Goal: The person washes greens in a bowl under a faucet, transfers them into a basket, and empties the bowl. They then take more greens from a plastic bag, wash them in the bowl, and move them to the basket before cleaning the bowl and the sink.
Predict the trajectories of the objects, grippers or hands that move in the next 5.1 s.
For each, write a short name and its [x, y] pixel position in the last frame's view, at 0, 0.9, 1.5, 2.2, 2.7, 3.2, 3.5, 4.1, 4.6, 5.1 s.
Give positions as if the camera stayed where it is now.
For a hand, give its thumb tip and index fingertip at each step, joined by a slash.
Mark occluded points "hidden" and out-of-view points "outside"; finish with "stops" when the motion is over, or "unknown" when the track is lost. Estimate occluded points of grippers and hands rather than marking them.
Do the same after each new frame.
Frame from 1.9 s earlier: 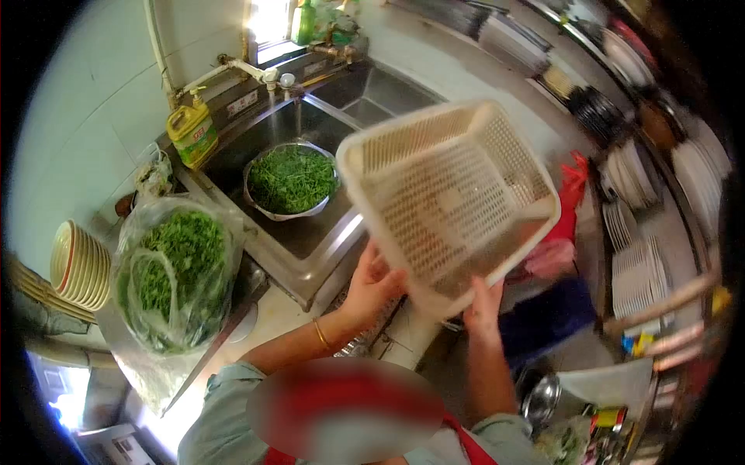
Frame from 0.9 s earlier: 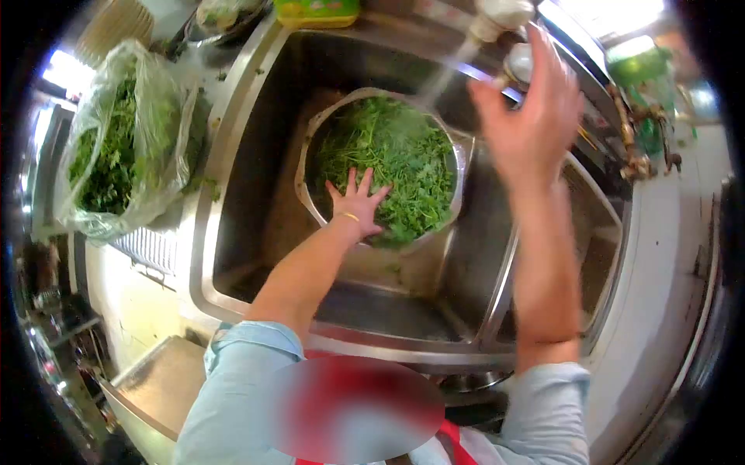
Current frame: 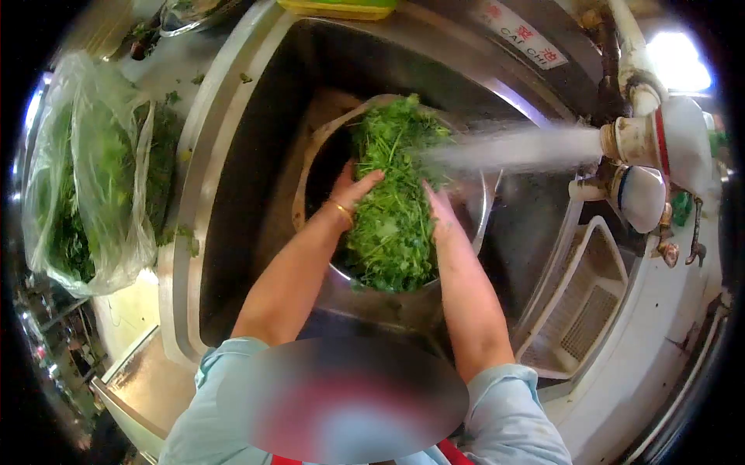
smaller bunch of leafy greens: [393, 195] [397, 193] [398, 192] [406, 179] [390, 203] [399, 196] [402, 195] [417, 204] [399, 201] [401, 182]
left hand: [382, 172]/[354, 161] [399, 210]/[400, 170] [383, 199]/[368, 172] [383, 226]/[412, 181] [325, 156]/[303, 137] [393, 193]/[377, 165] [363, 154]/[350, 131] [396, 240]/[410, 201] [374, 217]/[385, 184] [390, 205]/[372, 175]
right hand: [415, 178]/[432, 186] [408, 196]/[430, 185] [419, 201]/[446, 191] [385, 245]/[401, 205] [357, 143]/[364, 108] [387, 206]/[387, 170] [454, 159]/[456, 158] [437, 221]/[459, 188] [396, 190]/[414, 162] [403, 227]/[415, 182]

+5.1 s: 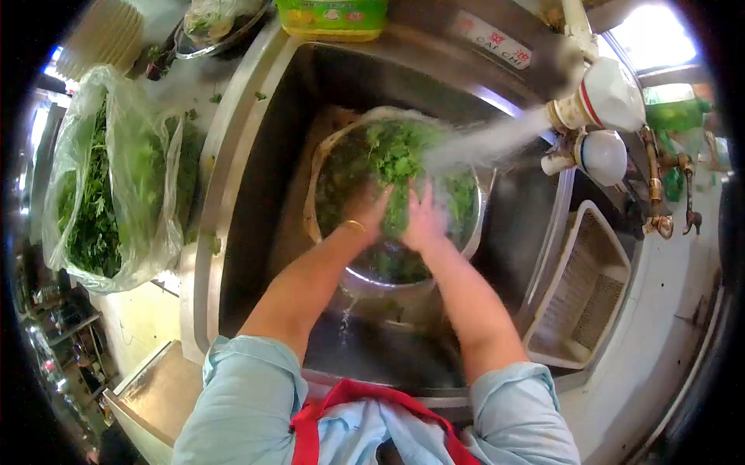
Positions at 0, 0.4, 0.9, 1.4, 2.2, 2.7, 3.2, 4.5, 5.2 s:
smaller bunch of leafy greens: [402, 186] [411, 201] [411, 201] [411, 201] [395, 186] [388, 194] [492, 270] [552, 286] [552, 286]
white faucet knob with red ring: [615, 95] [615, 95] [578, 91] [636, 141] stops
left hand: [393, 207]/[375, 182] [348, 223]/[351, 201] [331, 188]/[326, 191] [333, 198]/[329, 216] [382, 185]/[378, 183] [358, 239]/[388, 178] [419, 335]/[449, 264] [517, 349]/[520, 335] [401, 153]/[401, 148]
right hand: [406, 227]/[414, 185] [596, 200]/[601, 196] [583, 136]/[609, 133] [488, 203]/[491, 191] [408, 187]/[416, 195] [433, 194]/[428, 162] [612, 386]/[622, 301] [562, 318]/[573, 298] [410, 160]/[415, 142]

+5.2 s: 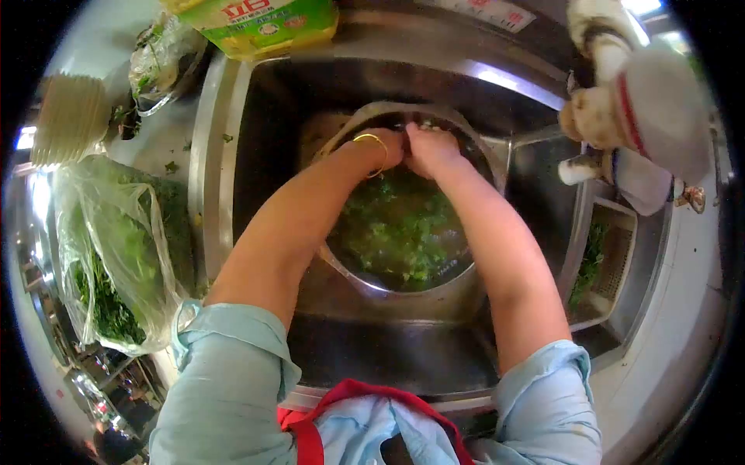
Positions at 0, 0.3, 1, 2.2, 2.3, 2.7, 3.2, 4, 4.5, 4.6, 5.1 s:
white faucet knob with red ring: [663, 110] [663, 110] [663, 110] [663, 110] [663, 110] hidden hidden [619, 64] [667, 107] stops
left hand: [401, 149]/[401, 142] [409, 199]/[398, 187] [379, 221]/[389, 220] [419, 289]/[427, 261] [382, 307]/[394, 281] [266, 392]/[261, 382] [178, 367]/[169, 356] [163, 349]/[164, 342] [110, 370]/[107, 353] [121, 372]/[116, 357] [87, 329]/[68, 323]
right hand: [411, 155]/[414, 134] [412, 199]/[420, 171] [392, 226]/[399, 224] [602, 288]/[607, 280] [613, 277]/[613, 274] [405, 278]/[398, 263] [372, 187]/[374, 171] [580, 58]/[645, 55] [451, 268]/[456, 258] [402, 269]/[401, 258] [222, 176]/[248, 136]

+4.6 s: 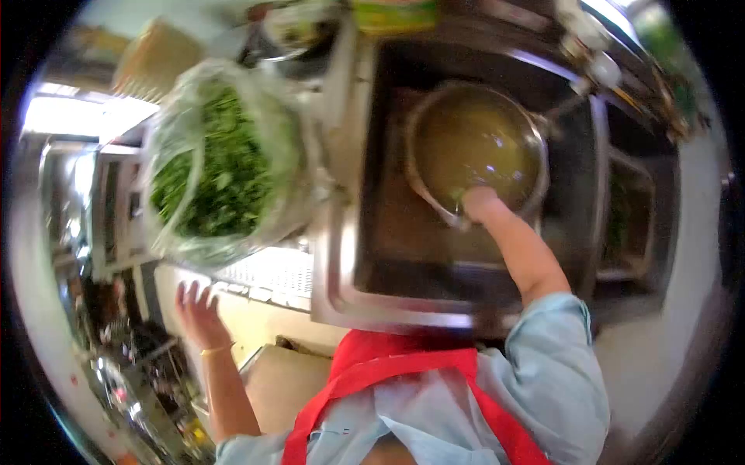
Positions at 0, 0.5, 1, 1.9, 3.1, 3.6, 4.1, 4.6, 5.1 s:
large heap of leafy greens: [218, 166] [218, 166] [218, 166] [223, 196] [485, 154] [499, 160] [490, 151] [457, 152] [494, 162]
large clear plastic bag with blue print: [229, 163] [229, 163] [168, 191] [247, 174] [429, 136] [400, 140] [389, 127] [340, 150] [406, 129]
left hand: [188, 292]/[183, 281] [165, 230]/[142, 220] [82, 283]/[80, 272] [168, 239]/[176, 227] [497, 39]/[491, 48] [337, 130]/[333, 142] [351, 92]/[374, 98] [303, 147]/[303, 146] [457, 93]/[465, 102]
right hand: [473, 210]/[470, 203] [370, 93]/[385, 75] [222, 222]/[160, 217] [182, 162]/[178, 181] [505, 166]/[496, 167] [544, 200]/[545, 196] [405, 184]/[383, 157] [497, 189]/[487, 176] [430, 184]/[429, 151]

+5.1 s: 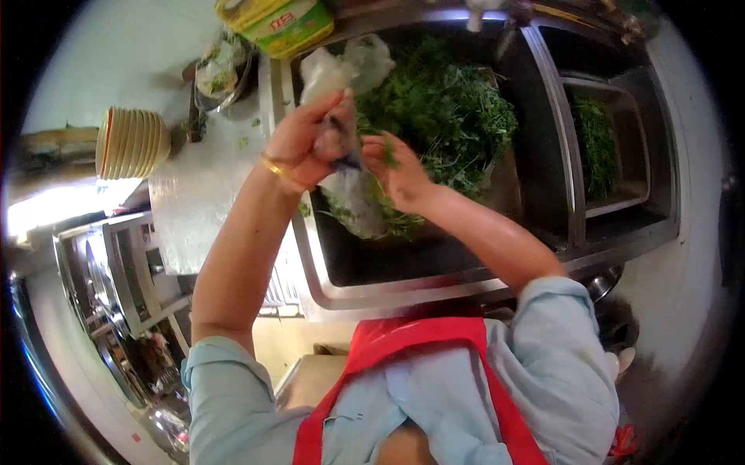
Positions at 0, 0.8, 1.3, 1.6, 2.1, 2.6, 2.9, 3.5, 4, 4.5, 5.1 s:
large heap of leafy greens: [431, 130] [423, 121] [423, 128] [423, 128] [405, 106] [418, 108] [417, 117] [420, 133] [432, 121] [426, 123] [435, 122]
large clear plastic bag with blue print: [343, 128] [238, 181] [228, 170] [258, 179] stops
left hand: [332, 92]/[342, 95] [123, 210]/[131, 186] [159, 234]/[134, 235] [458, 253]/[439, 189] [444, 149]/[431, 105] [349, 67]/[353, 69] [425, 99]/[419, 93] [367, 111]/[367, 97] [412, 147]/[415, 110] [392, 151]/[393, 118] [403, 250]/[403, 241]
right hand: [369, 172]/[360, 142] [469, 108]/[464, 103] [450, 81]/[452, 66] outside [438, 101]/[426, 98] [437, 70]/[442, 54] [428, 112]/[413, 85] [437, 96]/[427, 86] [455, 127]/[425, 112] [449, 139]/[422, 110] [424, 149]/[421, 144]

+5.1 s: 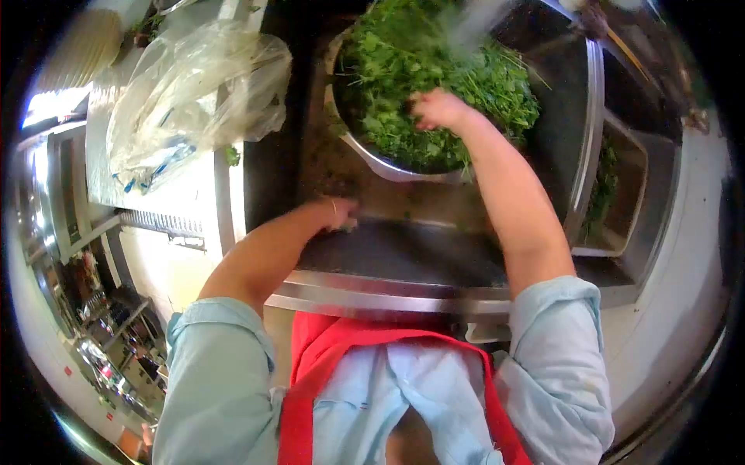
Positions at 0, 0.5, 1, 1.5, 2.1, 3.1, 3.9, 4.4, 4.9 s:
large heap of leafy greens: [436, 87] [442, 89] [432, 83] [422, 74] [442, 99] [430, 106] [389, 91] stops
large steel bowl: [419, 95] [419, 95] [421, 100] [418, 97] [439, 114] [428, 117] [386, 104] stops
left hand: [347, 220]/[350, 209] [426, 101]/[438, 63] [376, 160]/[381, 161] [385, 151]/[392, 143] [415, 189]/[419, 192] [383, 158]/[383, 162] outside/[189, 7] [156, 175]/[154, 133] [142, 90]/[142, 77]
right hand: [411, 114]/[408, 106] [474, 118]/[475, 112] [408, 185]/[407, 173] [417, 154]/[419, 150] [404, 230]/[415, 227] [353, 29]/[350, 9] [418, 33]/[419, 34] outside outside

